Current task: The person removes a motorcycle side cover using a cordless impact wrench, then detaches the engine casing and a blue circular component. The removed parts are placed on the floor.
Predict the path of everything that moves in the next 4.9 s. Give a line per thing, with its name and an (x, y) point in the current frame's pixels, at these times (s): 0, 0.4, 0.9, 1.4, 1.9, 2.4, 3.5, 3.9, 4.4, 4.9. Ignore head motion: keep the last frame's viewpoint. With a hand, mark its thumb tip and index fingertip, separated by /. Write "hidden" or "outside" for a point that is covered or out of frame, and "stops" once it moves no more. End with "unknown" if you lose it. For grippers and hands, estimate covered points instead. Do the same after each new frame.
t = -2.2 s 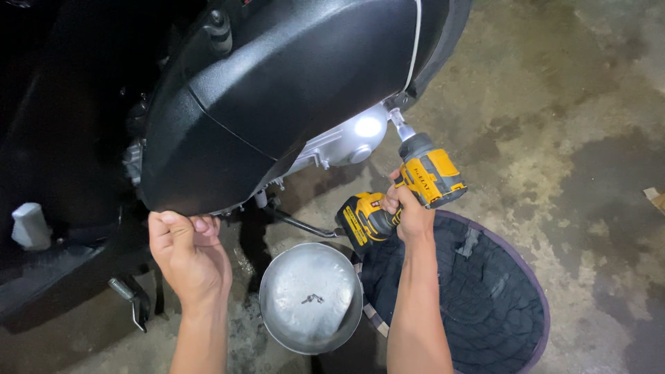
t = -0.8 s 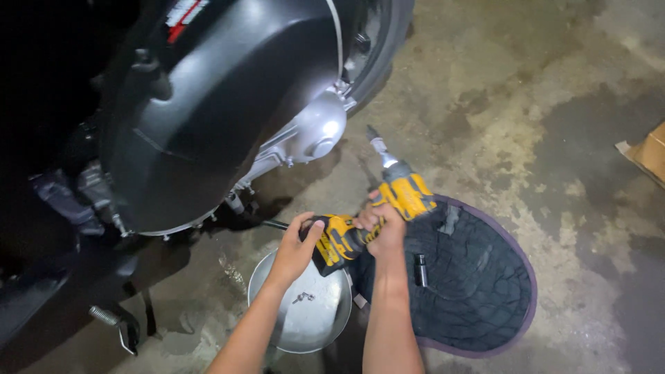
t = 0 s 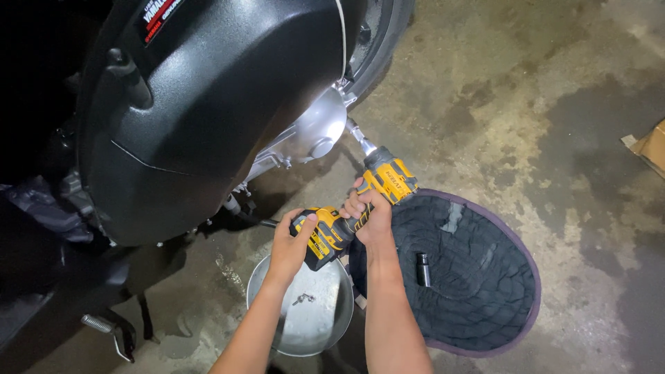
yellow cordless impact wrench: (364, 206) (363, 203) (368, 199) (368, 198) (369, 203) (362, 217) (495, 275) (470, 280) (299, 309) (299, 309)
silver engine casing cover: (275, 156) (275, 156) (275, 156) (275, 156) (275, 156) (275, 156) (275, 156) (275, 156) (275, 156) (179, 228)
short dark socket: (351, 126) (346, 125) (347, 126) (347, 126) (348, 127) (349, 140) (571, 222) hidden hidden hidden
left hand: (312, 217)/(305, 211) (310, 211)/(307, 208) (362, 134)/(363, 142) (360, 134)/(367, 141) (346, 150)/(352, 146) (276, 171)/(278, 160) (278, 164)/(269, 149) (282, 173)/(283, 157) (269, 217)/(275, 210) (155, 237)/(165, 229)
right hand: (362, 195)/(359, 184) (362, 194)/(358, 183) (364, 195)/(361, 195) (364, 194)/(363, 195) (368, 197)/(364, 189) (375, 211)/(370, 200) (491, 267)/(513, 249) (465, 256)/(497, 260) (409, 158)/(411, 155) (343, 98)/(335, 94)

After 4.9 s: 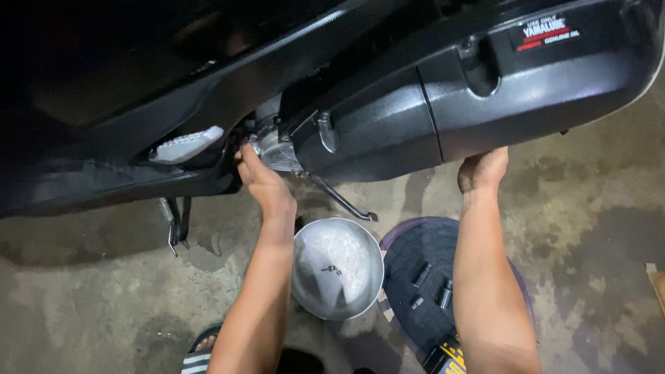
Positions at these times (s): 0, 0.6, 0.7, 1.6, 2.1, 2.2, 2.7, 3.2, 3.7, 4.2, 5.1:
silver engine casing cover: (279, 154) (254, 140) (254, 137) (372, 171) (391, 218) (390, 221) (352, 237) (317, 265) (204, 307) (185, 294) (195, 253)
left hand: (245, 146)/(249, 140) (217, 138)/(224, 140) (216, 137)/(224, 137) (236, 168)/(247, 172) (270, 204)/(277, 223) (280, 213)/(286, 229) (253, 222)/(255, 243) (233, 256)/(233, 257) (132, 308)/(139, 309) (133, 307)/(137, 309) (155, 268)/(156, 274)
right hand: (506, 127)/(492, 114) (476, 100)/(467, 90) (477, 101)/(466, 91) (502, 127)/(484, 121) (510, 174)/(487, 173) (501, 178)/(480, 177) (450, 186)/(439, 196) (429, 218)/(416, 225) (314, 261)/(326, 247) (271, 255)/(292, 245) (273, 224)/(291, 215)

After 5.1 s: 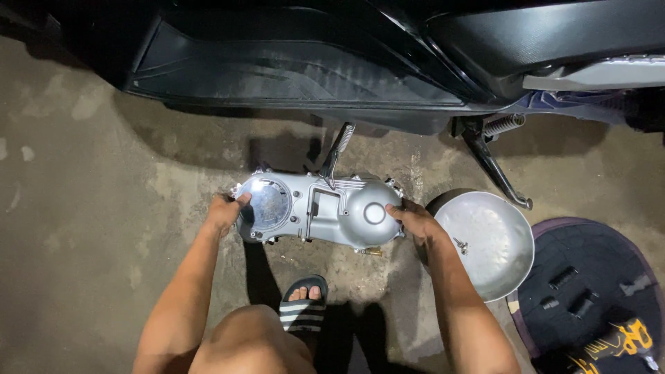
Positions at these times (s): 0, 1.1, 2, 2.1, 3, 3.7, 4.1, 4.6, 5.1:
silver engine casing cover: (317, 211) (350, 307) stops
left hand: (248, 195)/(244, 199) (267, 233)/(259, 228) unknown
right hand: (386, 206)/(397, 200) (448, 223)/(442, 214) (624, 198)/(600, 182) (624, 198)/(602, 177) (598, 187)/(578, 166) (596, 180)/(576, 158) (587, 172)/(568, 149) (587, 172)/(569, 150) (576, 171)/(559, 148)

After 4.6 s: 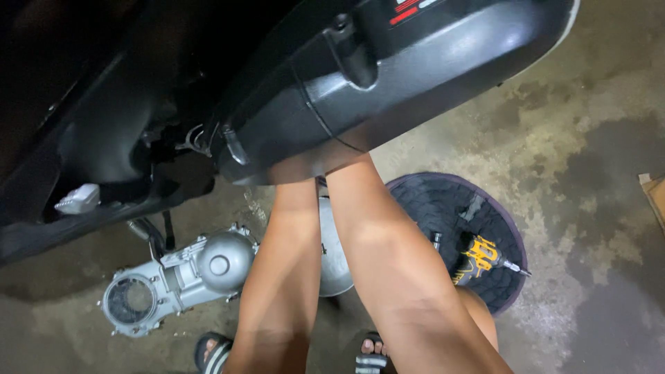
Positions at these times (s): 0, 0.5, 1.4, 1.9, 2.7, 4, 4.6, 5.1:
yellow cordless impact wrench: (475, 263) (475, 263) (475, 263) (475, 263) (531, 274) (509, 353) (578, 348) (572, 339)
short dark socket: (526, 273) (526, 273) (526, 273) (526, 273) (588, 269) (475, 258) (404, 244) (364, 236)
small silver socket: (435, 250) (435, 250) (435, 250) (435, 250) (435, 250) (435, 250) (435, 250) (401, 228)
right hand: (334, 72)/(319, 62) (326, 75)/(312, 65) (379, 172)/(388, 161) (495, 233)/(491, 232) (474, 251)/(504, 258) (449, 340)/(450, 326) (505, 328)/(507, 305) (501, 330)/(500, 306)

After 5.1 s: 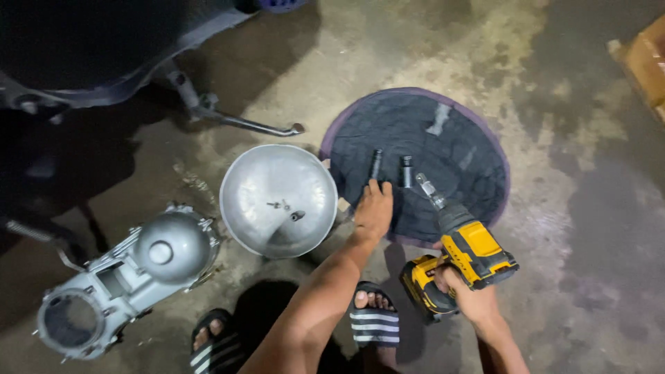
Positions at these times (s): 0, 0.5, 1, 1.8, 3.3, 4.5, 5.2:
yellow cordless impact wrench: (460, 262) (447, 252) (458, 268) (430, 270) (439, 266) (397, 267) (380, 267)
small silver socket: (343, 195) (299, 185) (279, 215) stops
long black socket: (375, 164) (375, 164) (369, 155) (297, 212) (249, 194) (288, 212) (263, 173)
left hand: (383, 193)/(384, 184) (305, 201)/(303, 181) (380, 167)/(366, 157) (316, 201)/(298, 207) (272, 209)/(263, 196) (285, 216)/(286, 202) (264, 167)/(245, 144)
right hand: (443, 269)/(438, 246) (433, 263)/(426, 241) (439, 279)/(432, 256) (421, 291)/(415, 267) (430, 274)/(414, 247) (390, 293)/(362, 268) (367, 279)/(354, 247)

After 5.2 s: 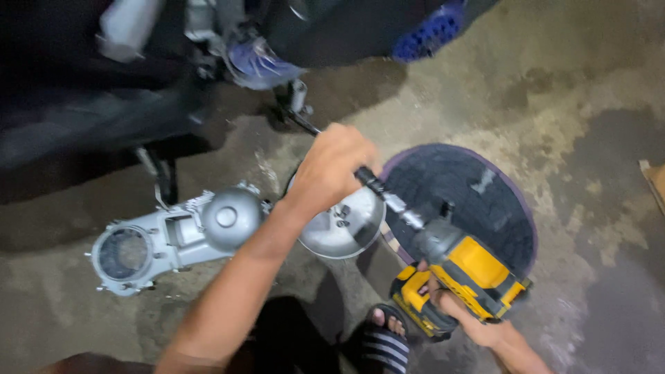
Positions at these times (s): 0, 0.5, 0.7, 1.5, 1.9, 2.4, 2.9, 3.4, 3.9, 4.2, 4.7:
yellow cordless impact wrench: (459, 284) (382, 220) (370, 218) (365, 203) (365, 202) (361, 204) (367, 205) (364, 205) (366, 212) stops
long black socket: (369, 180) (343, 117) (345, 115) (344, 108) (337, 113) (333, 116) (335, 115) (343, 118) stops
left hand: (369, 175)/(363, 152) (353, 133)/(374, 139) (354, 130)/(368, 138) (346, 125)/(357, 133) (336, 129)/(354, 134) (333, 131)/(349, 133) (338, 127)/(350, 134) (313, 120)/(319, 117) (314, 117)/(328, 115) stops
right hand: (437, 294)/(428, 263) (366, 233)/(367, 220) (349, 223)/(351, 213) (350, 211)/(350, 204) (346, 213)/(348, 202) (340, 216)/(345, 201) (341, 217)/(342, 203) (336, 214)/(338, 201) (333, 218)/(337, 207) (335, 220)/(337, 205) (333, 219)/(335, 202)

